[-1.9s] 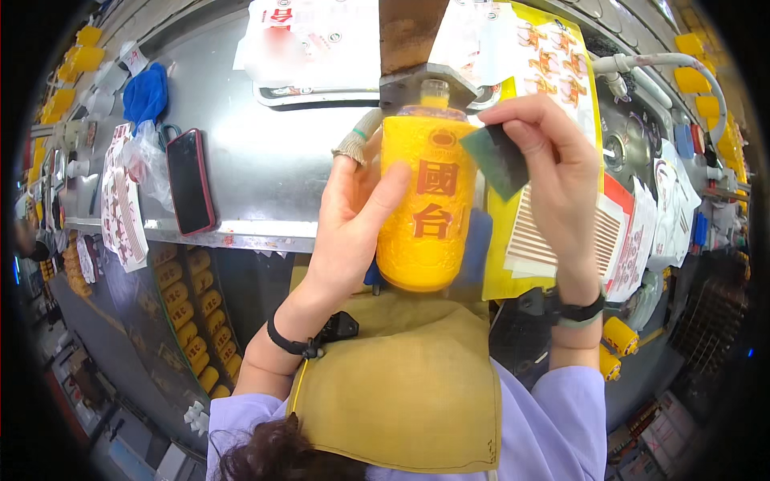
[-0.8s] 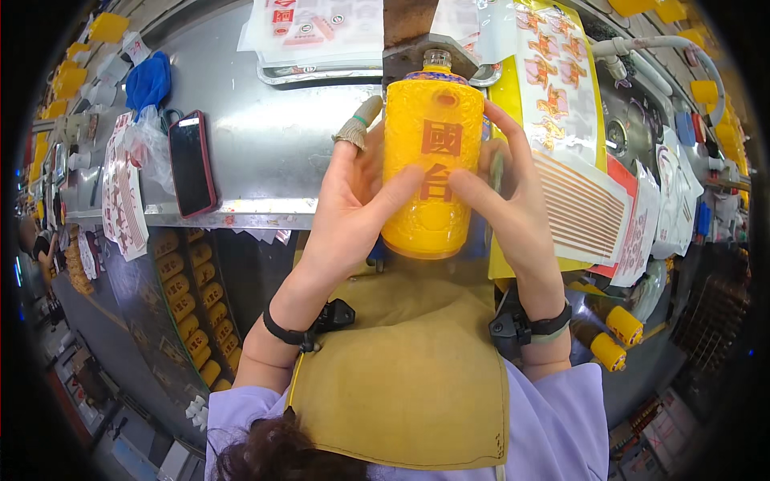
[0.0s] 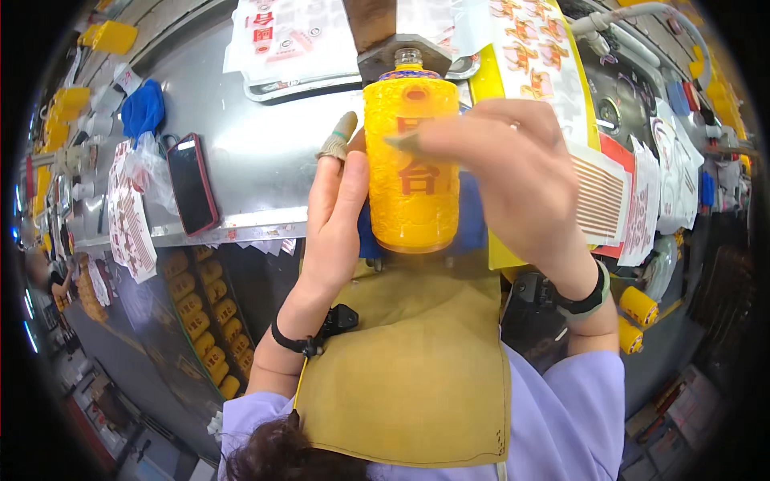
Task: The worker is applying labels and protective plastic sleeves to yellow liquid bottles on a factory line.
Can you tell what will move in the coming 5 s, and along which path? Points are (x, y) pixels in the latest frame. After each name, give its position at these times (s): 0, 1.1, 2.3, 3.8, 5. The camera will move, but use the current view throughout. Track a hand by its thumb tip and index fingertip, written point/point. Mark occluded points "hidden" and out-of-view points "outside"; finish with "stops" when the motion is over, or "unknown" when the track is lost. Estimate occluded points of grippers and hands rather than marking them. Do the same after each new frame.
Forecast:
green and black squeegee: (409, 144) hidden (471, 163) (488, 164) (381, 141)
right hand: (465, 164)/(445, 134) (436, 170)/(446, 139) (417, 179)/(447, 139) (437, 178)/(452, 139) (422, 165)/(403, 139)

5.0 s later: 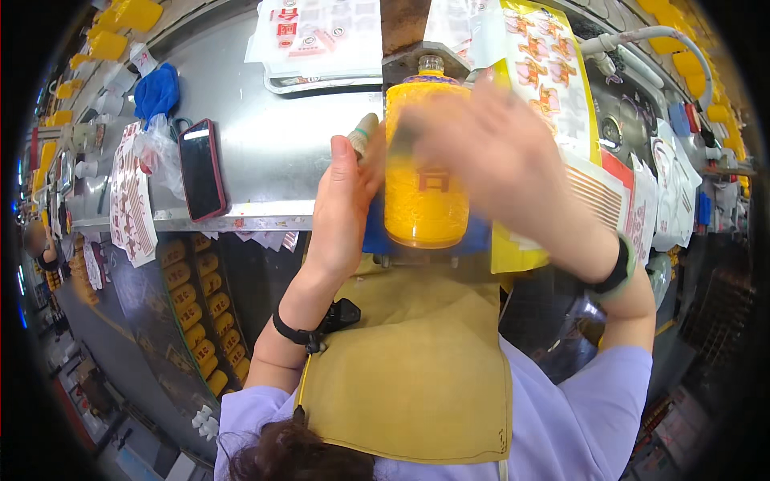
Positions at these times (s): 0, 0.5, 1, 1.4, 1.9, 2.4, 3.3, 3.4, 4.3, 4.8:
green and black squeegee: (404, 138) (505, 81) (527, 85) (529, 115) (380, 237) (385, 175) (501, 161) (484, 167) (477, 170) (491, 159)
left hand: (333, 136)/(381, 116) (332, 131)/(374, 114) (431, 200)/(400, 118) (481, 236)/(455, 135) (344, 193)/(368, 132) (268, 185)/(348, 116) (474, 271)/(453, 199) (472, 263)/(451, 200) (438, 243)/(459, 218) (444, 181)/(400, 114)
right hand: (439, 164)/(426, 138) (517, 88)/(508, 58) (543, 83)/(541, 57) (545, 109)/(536, 78) (430, 230)/(400, 209) (415, 181)/(397, 153) (511, 165)/(513, 143) (496, 171)/(496, 151) (497, 171)/(497, 158) (449, 157)/(462, 141)

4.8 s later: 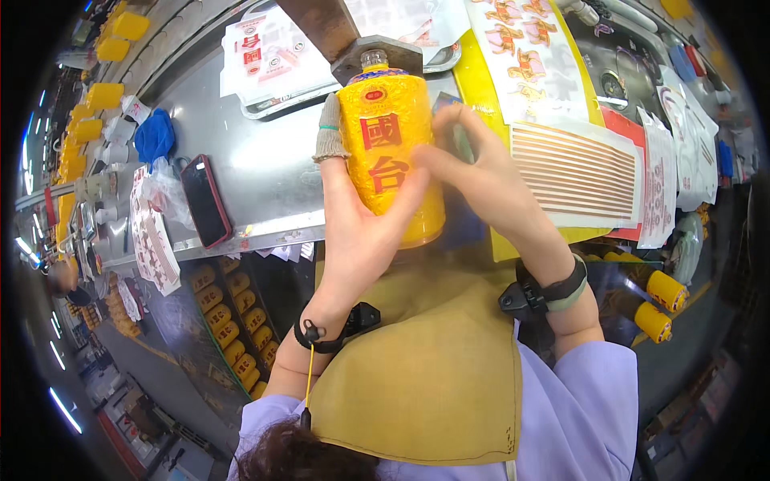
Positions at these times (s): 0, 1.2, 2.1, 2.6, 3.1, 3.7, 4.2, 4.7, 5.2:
green and black squeegee: (462, 142) (401, 208) (491, 60) (387, 216) (376, 200) (494, 167) hidden hidden hidden
left hand: (415, 175)/(359, 116) (422, 226)/(353, 145) (453, 204)/(410, 118) (295, 179)/(330, 143) (251, 198)/(325, 139) (272, 200)/(325, 140) (271, 185)/(321, 140) (274, 178)/(321, 136) (278, 175)/(322, 135)
right hand: (411, 151)/(429, 129) (427, 246)/(398, 239) (497, 62)/(504, 32) (410, 254)/(377, 245) (396, 237)/(369, 232) (521, 168)/(504, 149) (657, 163)/(664, 172) (656, 167)/(665, 174) (670, 137)/(673, 140)

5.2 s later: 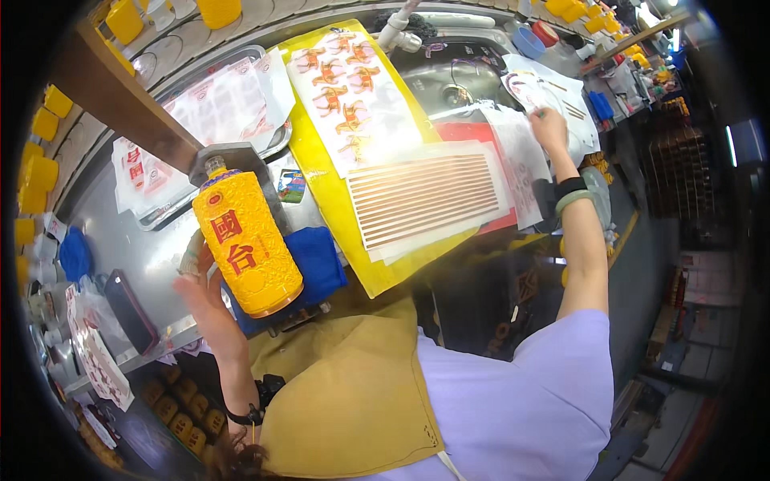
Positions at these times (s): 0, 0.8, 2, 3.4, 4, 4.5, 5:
yellow bottle with red characters: (247, 240) (244, 242) (258, 231) (261, 229) (256, 231) (261, 228) (261, 227)
green and black squeegee: hidden (373, 211) (332, 270) stops
small round emblem decal: hidden (305, 215) (274, 268) stops
left hand: (172, 278)/(198, 235) (210, 287)/(213, 241) (281, 298)/(224, 246) unknown
right hand: (527, 116)/(531, 117) (327, 214)/(332, 209) (292, 279)/(305, 262) stops

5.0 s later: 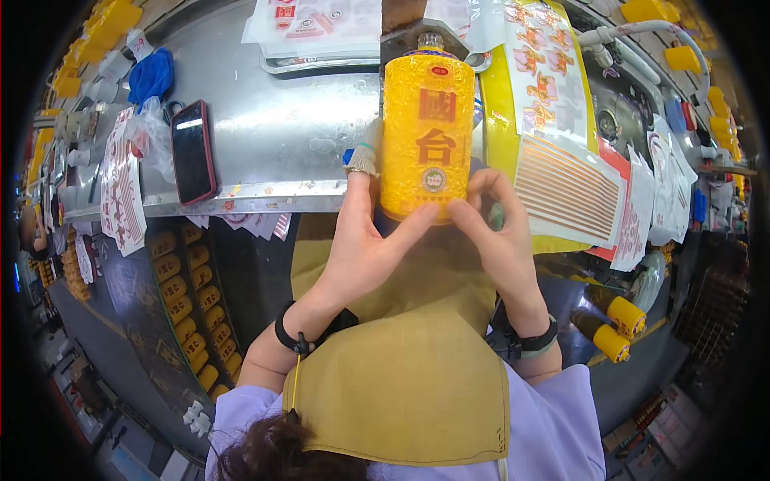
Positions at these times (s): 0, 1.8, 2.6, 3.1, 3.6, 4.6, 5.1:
green and black squeegee: (496, 215) (496, 216) (492, 207) (494, 210) (486, 210) (484, 210) (486, 246)
small round emblem decal: (433, 182) (417, 177) (439, 181) (436, 180) stops
right hand: (444, 207)/(467, 193) (509, 201)/(506, 182) (456, 197)/(471, 197) (457, 198)/(470, 199) (448, 202)/(467, 199) (445, 202)/(467, 197) (491, 191)/(479, 184)

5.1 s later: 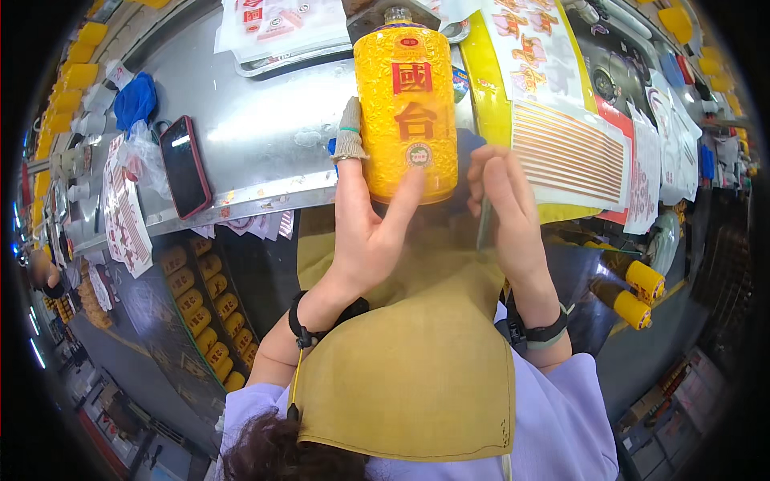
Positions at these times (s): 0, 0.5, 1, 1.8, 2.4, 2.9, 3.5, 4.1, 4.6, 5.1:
green and black squeegee: (486, 221) (479, 195) (469, 212) (512, 186) (484, 177) (475, 174) (486, 197) (483, 169) (445, 148) (496, 119)
small round emblem decal: (419, 156) (420, 155) (420, 156) (415, 154) (400, 155) (400, 155) (399, 156) (403, 155) (433, 152) (435, 153)
left hand: (413, 176)/(371, 113) (382, 177)/(355, 111) (393, 216)/(359, 134) (395, 192)/(380, 174) (425, 204)/(367, 128) (393, 172)/(359, 110) (424, 213)/(412, 177) (397, 199)/(392, 177) (400, 191)/(353, 135) (427, 198)/(350, 112)
right hand: (483, 161)/(471, 156) (483, 176)/(485, 155) (465, 195)/(474, 174) (534, 161)/(531, 138) (444, 178)/(464, 149) (425, 185)/(455, 158) (467, 164)/(474, 144) (487, 146)/(484, 124) (486, 175)/(475, 147) (498, 130)/(496, 91)

